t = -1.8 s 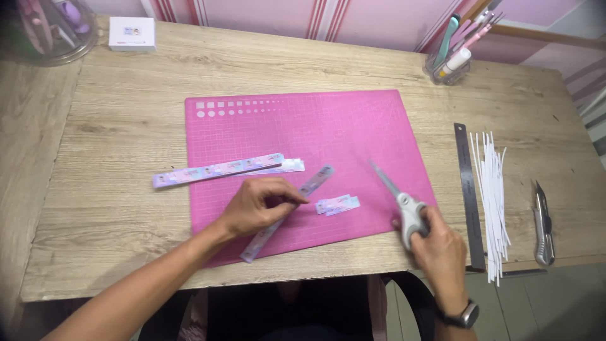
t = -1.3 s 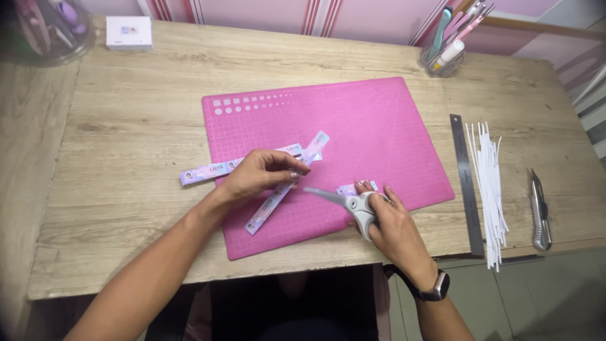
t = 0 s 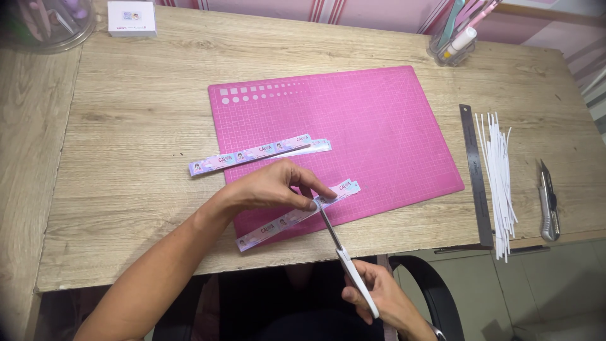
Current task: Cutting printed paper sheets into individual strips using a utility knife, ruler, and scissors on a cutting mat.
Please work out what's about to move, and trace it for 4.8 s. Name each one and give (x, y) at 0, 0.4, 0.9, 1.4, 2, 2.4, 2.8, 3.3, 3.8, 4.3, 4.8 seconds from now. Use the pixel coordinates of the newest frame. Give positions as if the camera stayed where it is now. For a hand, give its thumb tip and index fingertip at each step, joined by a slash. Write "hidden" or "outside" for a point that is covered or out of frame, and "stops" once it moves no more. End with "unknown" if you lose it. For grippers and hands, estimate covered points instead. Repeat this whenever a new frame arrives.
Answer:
white-handled scissors: (343, 254) (340, 252) (348, 265) (381, 178) (345, 260) (340, 252) (339, 252) (342, 262) (347, 258) (343, 259) (341, 258)
printed pastel label strip: (295, 217) (296, 217) (271, 213) (304, 224) (314, 190) (317, 205) (318, 205) (297, 209) (295, 196) (295, 196) hidden
printed pastel label strip: (250, 154) (250, 154) (250, 154) (250, 154) (250, 154) (250, 154) (250, 154) (250, 154) (248, 151) (249, 151) (291, 204)
left hand: (313, 209)/(333, 197) (313, 209)/(334, 199) (307, 202)/(315, 180) (336, 200)/(330, 180) (309, 194)/(332, 182) (311, 208)/(335, 199) (310, 208)/(334, 201) (315, 206)/(329, 195) (281, 151)/(272, 138) (275, 142)/(271, 138) (314, 203)/(329, 192)
right hand: (340, 291)/(358, 290) (336, 290)/(352, 288) (349, 307)/(360, 306) (336, 203)/(355, 204) (347, 303)/(353, 302) (337, 291)/(350, 289) (338, 290)/(348, 288) (343, 305)/(356, 305) (344, 300)/(355, 299) (339, 300)/(351, 299) (341, 301)/(348, 296)

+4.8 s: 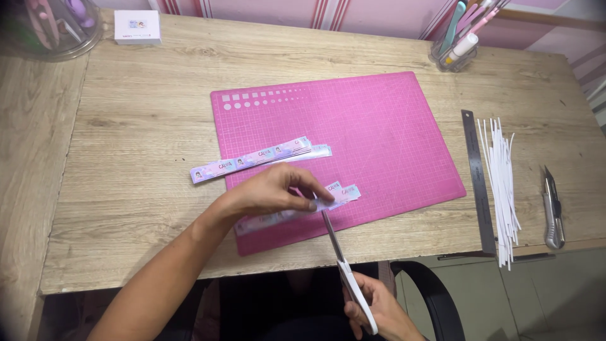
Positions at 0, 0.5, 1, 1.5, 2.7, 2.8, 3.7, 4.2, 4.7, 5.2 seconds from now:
printed pastel label strip: (294, 210) (298, 220) (297, 220) (276, 212) (313, 221) (313, 221) (321, 199) stops
left hand: (317, 210)/(332, 199) (319, 217)/(335, 205) (317, 219)/(334, 206) (316, 201)/(317, 197) (304, 225)/(333, 215) (305, 226)/(333, 215) (329, 192)/(329, 169) (334, 202)/(341, 164) (282, 150)/(278, 143) (283, 161)/(278, 148)
right hand: (343, 309)/(350, 304) (336, 299)/(352, 299) (331, 299)/(350, 298) (340, 304)/(350, 306) (334, 306)/(348, 303) (332, 306)/(350, 304) (339, 310)/(355, 307) (342, 310)/(355, 305) (339, 308)/(356, 306) (335, 307)/(353, 305)

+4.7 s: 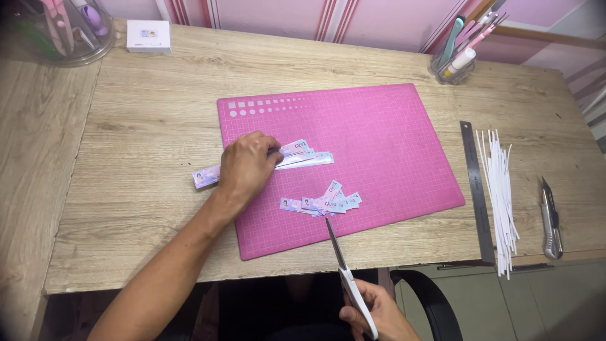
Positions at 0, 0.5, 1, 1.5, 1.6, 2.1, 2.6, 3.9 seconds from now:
white-handled scissors: (345, 273) (341, 273) (339, 274) (342, 268) (342, 265) (340, 264) (339, 263) (381, 181)
printed pastel label strip: (251, 162) (251, 165) (252, 167) (294, 204) (298, 222) (297, 225) (297, 225) (310, 231)
left hand: (282, 155)/(279, 149) (284, 166)/(279, 153) (280, 161)/(274, 154) (310, 201)/(326, 191) (315, 216)/(332, 203) (312, 223)/(334, 212) (313, 223)/(334, 211) (330, 213)/(323, 195)
right hand: (338, 312)/(355, 311) (335, 312)/(352, 310) (332, 313)/(349, 310) (339, 310)/(348, 304) (342, 308)/(348, 303) (334, 301)/(351, 300) (332, 301)/(348, 301) (338, 210)/(352, 206)

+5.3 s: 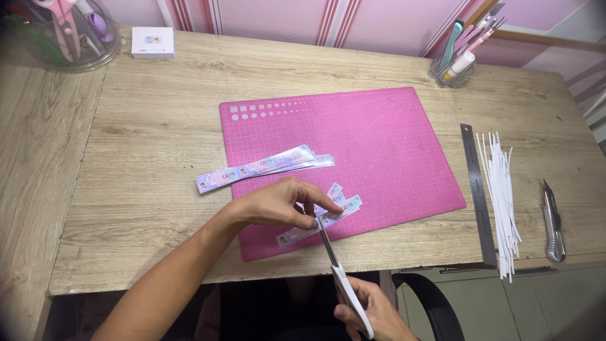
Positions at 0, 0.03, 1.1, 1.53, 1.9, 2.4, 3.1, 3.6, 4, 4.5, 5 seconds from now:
printed pastel label strip: (318, 222) (318, 222) (287, 223) hidden hidden hidden hidden hidden hidden hidden hidden
printed pastel label strip: (254, 167) (254, 167) (254, 167) (254, 166) (254, 165) (301, 211) (300, 228) (300, 229) (298, 230) (281, 220) (315, 216)
left hand: (311, 225)/(339, 213) (311, 225)/(339, 213) (302, 214)/(316, 204) (284, 163)/(279, 146) (280, 159)/(273, 153) (311, 207)/(332, 194) (315, 226)/(334, 218) (314, 226)/(335, 217) (313, 225)/(332, 217) (317, 206)/(322, 199) (314, 214)/(328, 209)
right hand: (332, 310)/(348, 308) (332, 310)/(348, 308) (335, 318)/(356, 315) (334, 319)/(352, 316) (331, 319)/(350, 315) (340, 314)/(347, 309) (336, 308)/(351, 306) (339, 309)/(348, 306) (336, 311)/(348, 312) (339, 312)/(350, 311) (341, 319)/(348, 312)

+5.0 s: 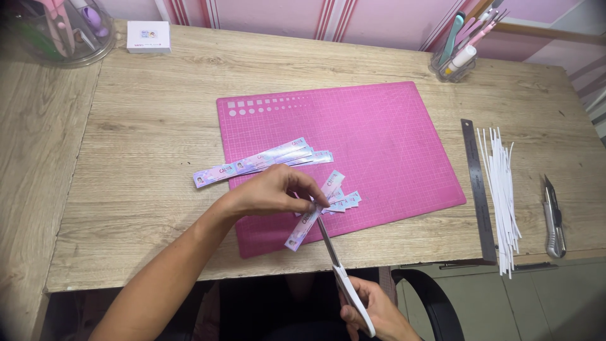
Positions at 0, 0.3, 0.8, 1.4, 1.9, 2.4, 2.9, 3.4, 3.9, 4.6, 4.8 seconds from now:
printed pastel label strip: (314, 211) (313, 217) (318, 218) (318, 219) (298, 203) (298, 203) (298, 203) (298, 203) (298, 203) hidden hidden
printed pastel label strip: (250, 161) (250, 161) (250, 161) (250, 161) (250, 161) (252, 160) (254, 158) (255, 164) (256, 164) (296, 222) (296, 225)
left hand: (313, 210)/(328, 205) (305, 219)/(327, 216) (306, 221)/(335, 214) (305, 221)/(334, 215) (312, 181)/(312, 169) (279, 155)/(276, 149) (282, 155)/(281, 147) (290, 165)/(285, 151) (278, 156)/(284, 152) (312, 220)/(336, 210) (313, 219)/(334, 209)
right hand: (340, 315)/(347, 308) (334, 311)/(347, 306) (333, 306)/(349, 303) (328, 308)/(347, 305) (334, 310)/(351, 307) (333, 310)/(350, 308) (333, 311)/(349, 310) (333, 312)/(349, 309) (331, 312)/(349, 310) (338, 305)/(347, 302) (335, 305)/(347, 303)

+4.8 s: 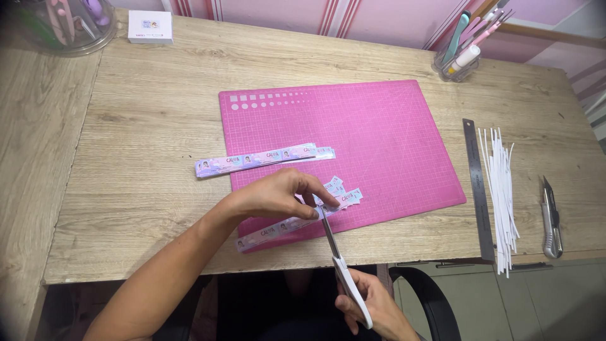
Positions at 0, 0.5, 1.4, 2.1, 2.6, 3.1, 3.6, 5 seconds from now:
white-handled scissors: (339, 261) (338, 262) (354, 252) (339, 266) (337, 262) (336, 261) (340, 271) (340, 267)
printed pastel label strip: (298, 222) (299, 223) (284, 210) (309, 215) (317, 215) (318, 215) (287, 216) (299, 203)
printed pastel label strip: (256, 159) (256, 159) (256, 159) (256, 159) (256, 159) (256, 159) (256, 159) (289, 173)
left hand: (314, 216)/(335, 207) (314, 216)/(336, 207) (321, 198)/(327, 190) (320, 215)/(328, 203) (315, 221)/(340, 206) (314, 219)/(340, 205) (302, 215)/(326, 190) (303, 170)/(300, 166)
right hand: (335, 302)/(346, 300) (331, 301)/(345, 298) (340, 288)/(347, 293) (338, 310)/(345, 304) (331, 301)/(346, 299) (328, 298)/(344, 298) (334, 310)/(351, 310) (335, 309)/(346, 305)

